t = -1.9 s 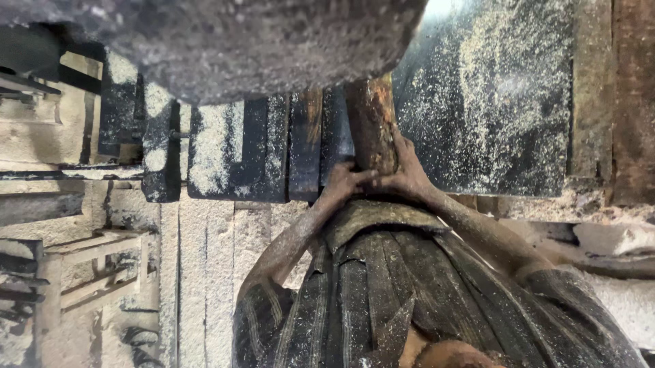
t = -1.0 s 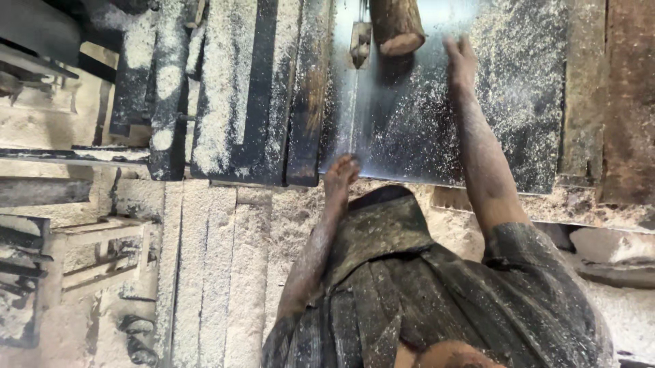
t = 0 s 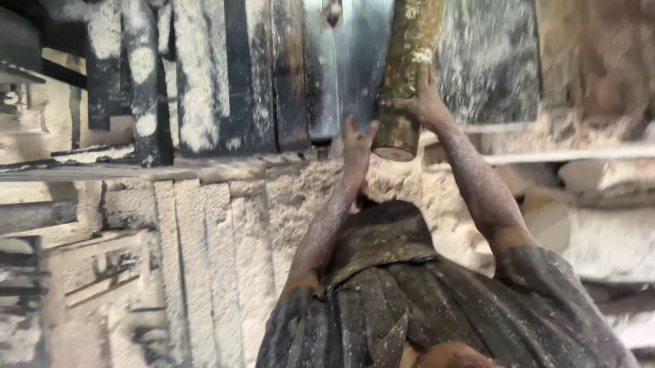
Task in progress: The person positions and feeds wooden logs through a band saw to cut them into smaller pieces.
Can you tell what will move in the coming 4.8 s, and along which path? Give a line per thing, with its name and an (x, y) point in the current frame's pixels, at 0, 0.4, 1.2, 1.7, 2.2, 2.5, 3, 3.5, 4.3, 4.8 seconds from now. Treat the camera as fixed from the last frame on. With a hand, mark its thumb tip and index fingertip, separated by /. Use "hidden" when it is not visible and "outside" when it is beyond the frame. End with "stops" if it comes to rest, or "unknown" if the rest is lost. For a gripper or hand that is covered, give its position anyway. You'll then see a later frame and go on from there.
slim brown log with lichen spots: (409, 72) (370, 149) (359, 117) (353, 76) (345, 19) (345, 1) outside (349, 27) (363, 135) (330, 121)
left hand: (370, 120)/(345, 112) (362, 238)/(364, 217) (363, 222)/(345, 187) (359, 166)/(342, 135) (342, 80)/(337, 65) (313, 39)/(312, 29) (290, 42)/(284, 35) (303, 87)/(287, 74) (342, 224)/(355, 220) (306, 215)/(330, 211)
right hand: (389, 101)/(421, 57) (366, 232)/(389, 177) (365, 252)/(383, 184) (359, 196)/(379, 134) (350, 116)/(373, 57) (342, 66)/(367, 3) (371, 56)/(372, 18) outside (350, 219)/(376, 163) (319, 207)/(342, 150)

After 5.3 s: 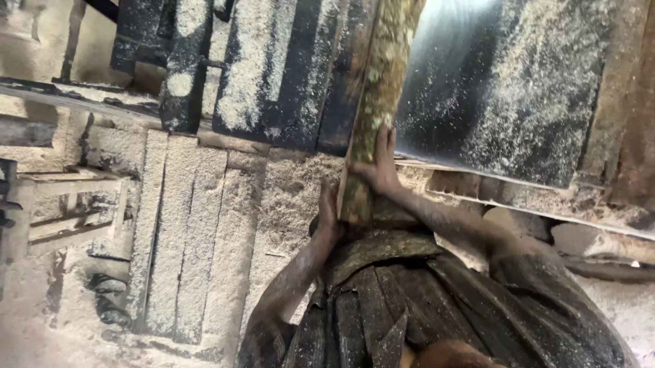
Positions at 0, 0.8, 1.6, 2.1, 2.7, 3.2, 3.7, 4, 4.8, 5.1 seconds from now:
slim brown log with lichen spots: (381, 102) (400, 74) outside outside outside hidden hidden hidden hidden hidden
long dark green log with orange marks: hidden hidden hidden outside (580, 125) (470, 166) (422, 184) (391, 215) (379, 235) (380, 234)
left hand: (321, 176)/(354, 181) (374, 174)/(363, 164) (369, 100)/(354, 83) (423, 168)/(411, 155) (536, 203)/(517, 187) (397, 258)/(389, 211) (393, 237)/(403, 240) (370, 301)/(375, 284) (376, 346)/(370, 313) (378, 355)/(368, 304)
right hand: (350, 166)/(390, 122) (370, 179)/(362, 177) (529, 173)/(507, 168) outside (519, 226)/(562, 217) (423, 226)/(422, 203) (420, 242)/(444, 214) (371, 297)/(415, 253) (360, 323)/(404, 279) (360, 327)/(402, 281)

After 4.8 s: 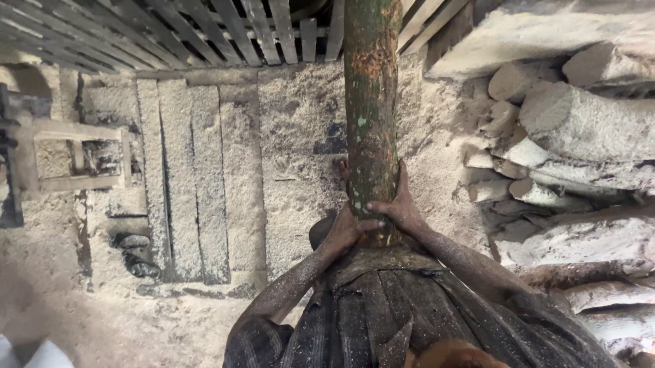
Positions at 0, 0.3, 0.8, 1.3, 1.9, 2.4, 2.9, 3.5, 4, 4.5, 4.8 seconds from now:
long dark green log with orange marks: (372, 114) (373, 113) (372, 100) (361, 64) outside outside outside outside outside (421, 37) (407, 141)
left hand: (383, 225)/(374, 200) (385, 232)/(370, 191) (382, 219)/(364, 179) (376, 179)/(363, 150) (379, 93)/(370, 72) outside outside (386, 35)/outside (393, 89)/(365, 69) (404, 117)/(395, 93) (398, 252)/(375, 198)
right hand: (364, 208)/(405, 160) (365, 212)/(403, 163) (364, 199)/(402, 150) (356, 163)/(391, 110) (362, 74)/(402, 18) outside outside outside outside (413, 92)/(449, 57) (391, 226)/(430, 179)

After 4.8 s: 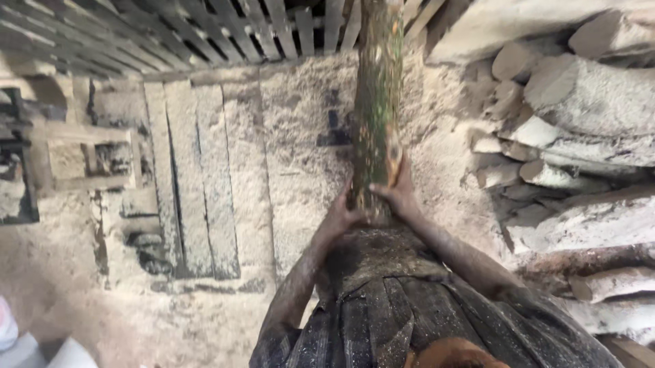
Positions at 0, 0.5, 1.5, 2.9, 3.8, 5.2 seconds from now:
long dark green log with orange marks: (379, 107) (360, 147) (357, 108) outside outside (379, 7)
left hand: (375, 214)/(351, 164) (369, 276)/(343, 225) (356, 236)/(335, 186) (343, 10)/outside outside (370, 136)/(357, 100)
right hand: (365, 186)/(403, 144) (363, 249)/(397, 205) (352, 210)/(390, 170) outside outside (377, 93)/(410, 54)

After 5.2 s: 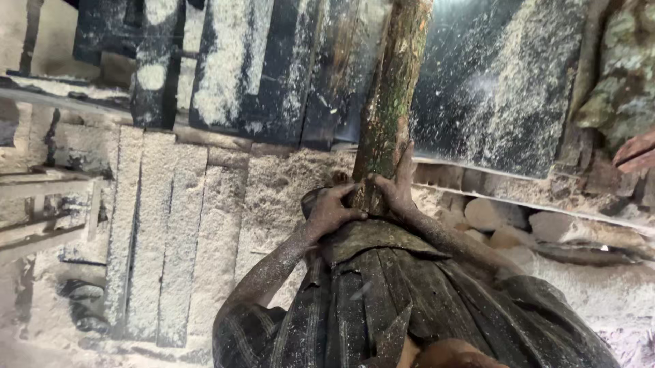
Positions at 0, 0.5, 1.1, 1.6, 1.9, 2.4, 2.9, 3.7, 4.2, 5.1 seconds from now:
long dark green log with orange marks: (392, 104) (395, 56) (396, 17) outside (422, 35) (468, 110) (405, 206) (370, 230) (360, 204) (330, 129)
left hand: (366, 218)/(359, 182) (371, 165)/(358, 130) (378, 87)/(372, 73) (377, 135)/(366, 120) (362, 176)/(357, 164) (379, 236)/(376, 219) (372, 253)/(362, 232) (355, 337)/(329, 280) (347, 320)/(323, 261) (314, 205)/(303, 183)
right hand: (379, 181)/(411, 149) (383, 124)/(422, 91) (412, 28)/(427, 13) outside (443, 57)/(447, 45) (498, 133)/(500, 132) (400, 219)/(410, 192) (348, 275)/(372, 239) (339, 258)/(368, 220) (321, 160)/(349, 136)

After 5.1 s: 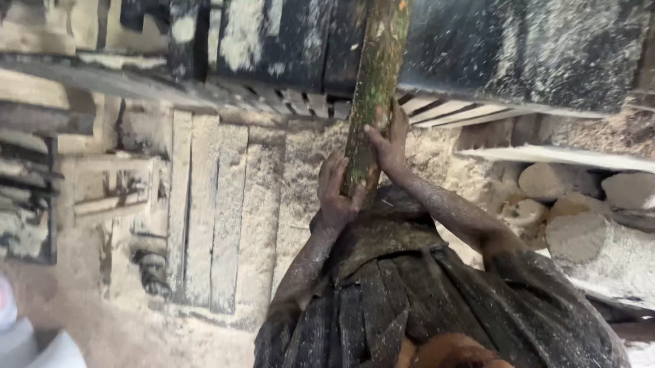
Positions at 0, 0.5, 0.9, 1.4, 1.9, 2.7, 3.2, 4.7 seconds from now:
long dark green log with orange marks: (376, 94) (387, 25) outside outside outside hidden hidden hidden
thick crooked log with white patches: outside outside outside outside outside (625, 136) (465, 170) (504, 0)
left hand: (360, 183)/(346, 160) (364, 77)/(349, 57) (353, 25)/(331, 13) (526, 102)/(509, 73) (549, 147)/(528, 119) (521, 192)/(500, 152) (410, 195)/(430, 196) (465, 106)/(439, 68)
right hand: (365, 131)/(395, 100) (410, 82)/(412, 71) outside (604, 127)/(622, 105) unknown

